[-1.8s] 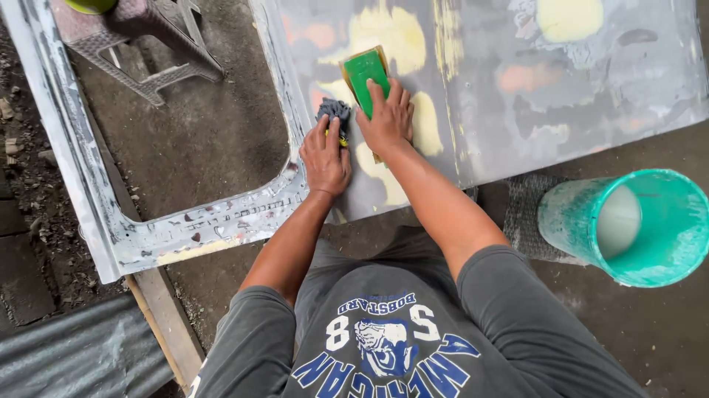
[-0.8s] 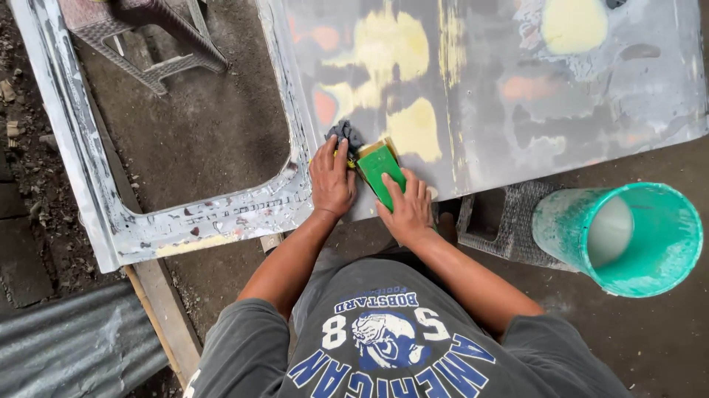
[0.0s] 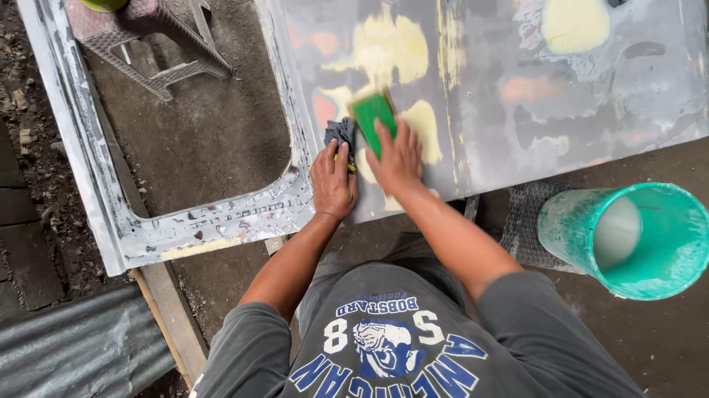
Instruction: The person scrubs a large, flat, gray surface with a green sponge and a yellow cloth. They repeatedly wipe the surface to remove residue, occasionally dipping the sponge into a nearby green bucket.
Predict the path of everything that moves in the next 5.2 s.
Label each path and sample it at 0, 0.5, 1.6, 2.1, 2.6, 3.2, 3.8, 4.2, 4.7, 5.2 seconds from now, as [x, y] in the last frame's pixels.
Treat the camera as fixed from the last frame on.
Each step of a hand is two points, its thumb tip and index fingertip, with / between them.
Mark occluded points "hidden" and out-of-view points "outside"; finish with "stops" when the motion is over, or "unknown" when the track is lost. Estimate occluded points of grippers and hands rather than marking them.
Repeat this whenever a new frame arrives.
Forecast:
green sanding block with sandpaper: [383, 142] [392, 188] [390, 160] [378, 110] [386, 143] [390, 166] [389, 189] [385, 160] [375, 115] [387, 140]
gray and yellow cloth: [340, 139] [343, 146] [342, 135] [345, 129] [343, 128] [343, 131] [341, 131] [341, 130] stops
left hand: [349, 175]/[343, 144] [349, 177]/[343, 146] [351, 159]/[346, 126] [350, 159]/[343, 125] [351, 158]/[343, 126] [351, 157]/[341, 124] [350, 159]/[341, 126] [349, 158]/[340, 124] stops
right hand: [369, 152]/[378, 120] [378, 202]/[384, 171] [373, 173]/[381, 140] [364, 122]/[374, 90] [369, 152]/[382, 121] [373, 168]/[384, 138] [373, 195]/[382, 165] [369, 167]/[380, 136] [361, 123]/[373, 92] [371, 146]/[383, 115]

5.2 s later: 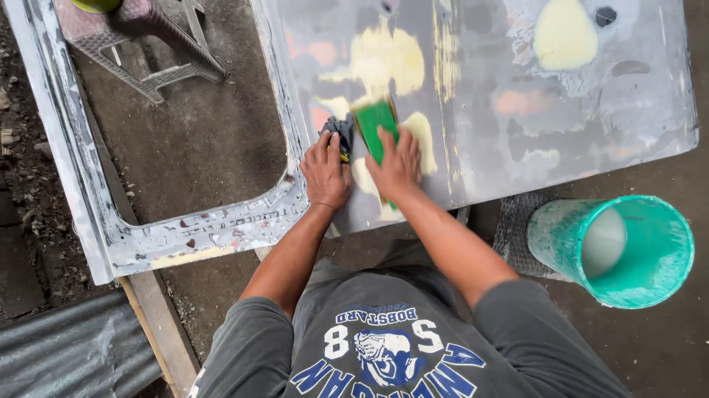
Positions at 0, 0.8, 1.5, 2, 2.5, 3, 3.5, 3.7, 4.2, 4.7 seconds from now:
green sanding block with sandpaper: [384, 153] [382, 120] [382, 123] [379, 146] [396, 195] [398, 202] [383, 112] [396, 195] [378, 114] [384, 130]
right hand: [369, 158]/[381, 129] [366, 128]/[379, 100] [366, 130]/[380, 102] [362, 153]/[373, 122] [383, 204]/[390, 174] [383, 217]/[388, 185] [368, 126]/[378, 96] [384, 209]/[387, 176] [364, 129]/[373, 96] [370, 137]/[378, 105]

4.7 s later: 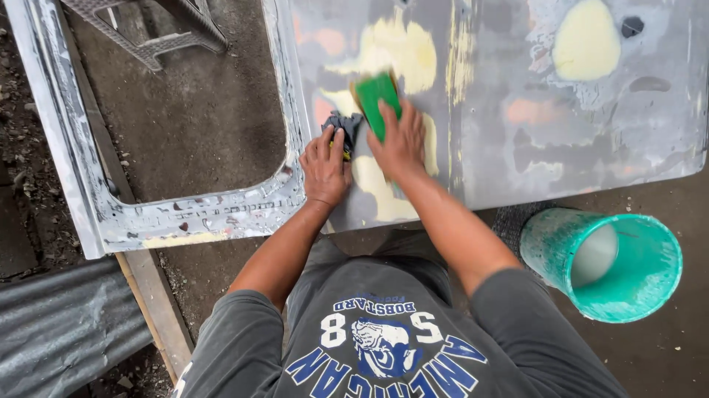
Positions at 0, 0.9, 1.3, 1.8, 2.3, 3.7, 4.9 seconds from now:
green sanding block with sandpaper: [385, 128] [406, 147] [389, 135] [387, 202] [390, 212] [381, 193] [395, 204]
right hand: [371, 134]/[382, 102] [388, 158]/[403, 127] [373, 137]/[386, 107] [374, 211]/[382, 180] [374, 223]/[382, 192] [369, 202]/[376, 171] [381, 214]/[389, 184]

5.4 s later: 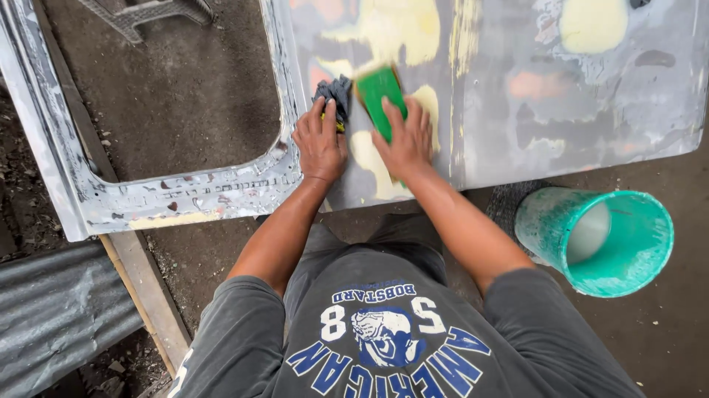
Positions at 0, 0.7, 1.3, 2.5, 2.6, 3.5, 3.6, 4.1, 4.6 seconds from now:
green sanding block with sandpaper: [389, 124] [391, 120] [393, 99] [379, 118] [375, 86] [374, 166] [384, 185] [377, 123] [399, 83]
right hand: [374, 135]/[385, 100] [375, 130]/[385, 95] [379, 110]/[389, 77] [364, 125]/[373, 91] [361, 96]/[371, 63] [361, 172]/[372, 137] [369, 193]/[379, 161] [361, 131]/[375, 94] [381, 92]/[397, 58]

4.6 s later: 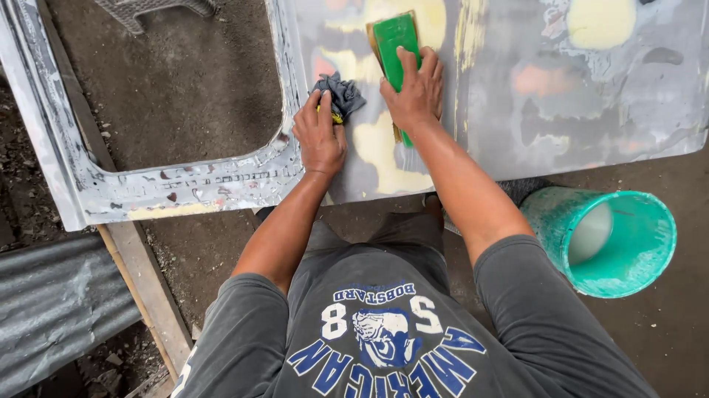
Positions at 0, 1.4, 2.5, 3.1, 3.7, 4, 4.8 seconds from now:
green sanding block with sandpaper: [402, 76] [398, 92] [383, 143] [374, 157] [368, 147] [372, 123] [385, 115]
gray and yellow cloth: [338, 98] [336, 99] [333, 100] [330, 102] [325, 93] [421, 83] [443, 101]
left hand: [336, 127]/[325, 92] [341, 128]/[332, 93] [337, 129]/[328, 94] [334, 126]/[322, 95] [329, 112]/[320, 84] [431, 112]/[428, 67] [402, 123]/[390, 86]
right hand: [384, 86]/[401, 51] [382, 99]/[396, 63] [366, 149]/[378, 115] [362, 165]/[370, 133] [348, 153]/[369, 122] [421, 118]/[426, 104] [427, 115]/[439, 79]

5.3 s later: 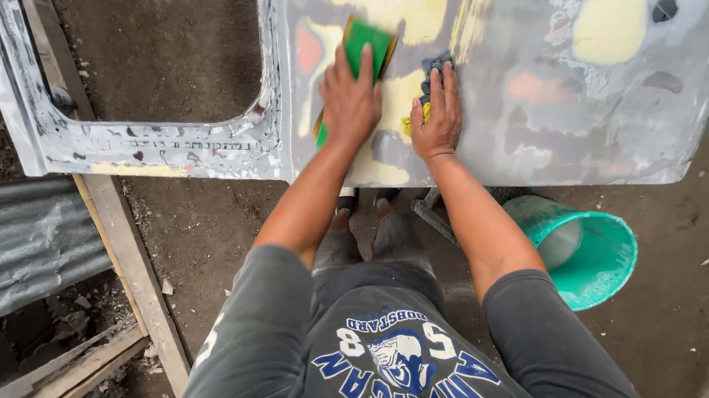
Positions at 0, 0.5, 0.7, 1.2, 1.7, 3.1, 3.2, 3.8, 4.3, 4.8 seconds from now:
green sanding block with sandpaper: [353, 83] [339, 173] [346, 93] [341, 162] [336, 175] [338, 177] [340, 146] [343, 157] [342, 177] [346, 111]
gray and yellow cloth: [431, 91] [437, 107] [441, 113] [442, 113] [439, 113] stops
left hand: [377, 89]/[364, 47] [358, 178]/[348, 146] [369, 97]/[355, 57] [362, 164]/[353, 128] [357, 179]/[347, 144] [361, 180]/[351, 145] [365, 148]/[354, 110] [367, 160]/[357, 124] [364, 175]/[356, 139] [369, 118]/[359, 75]
right hand: [417, 102]/[435, 70] [425, 120]/[445, 86] [428, 126]/[450, 90] [427, 124]/[451, 88] [427, 125]/[449, 91] stops

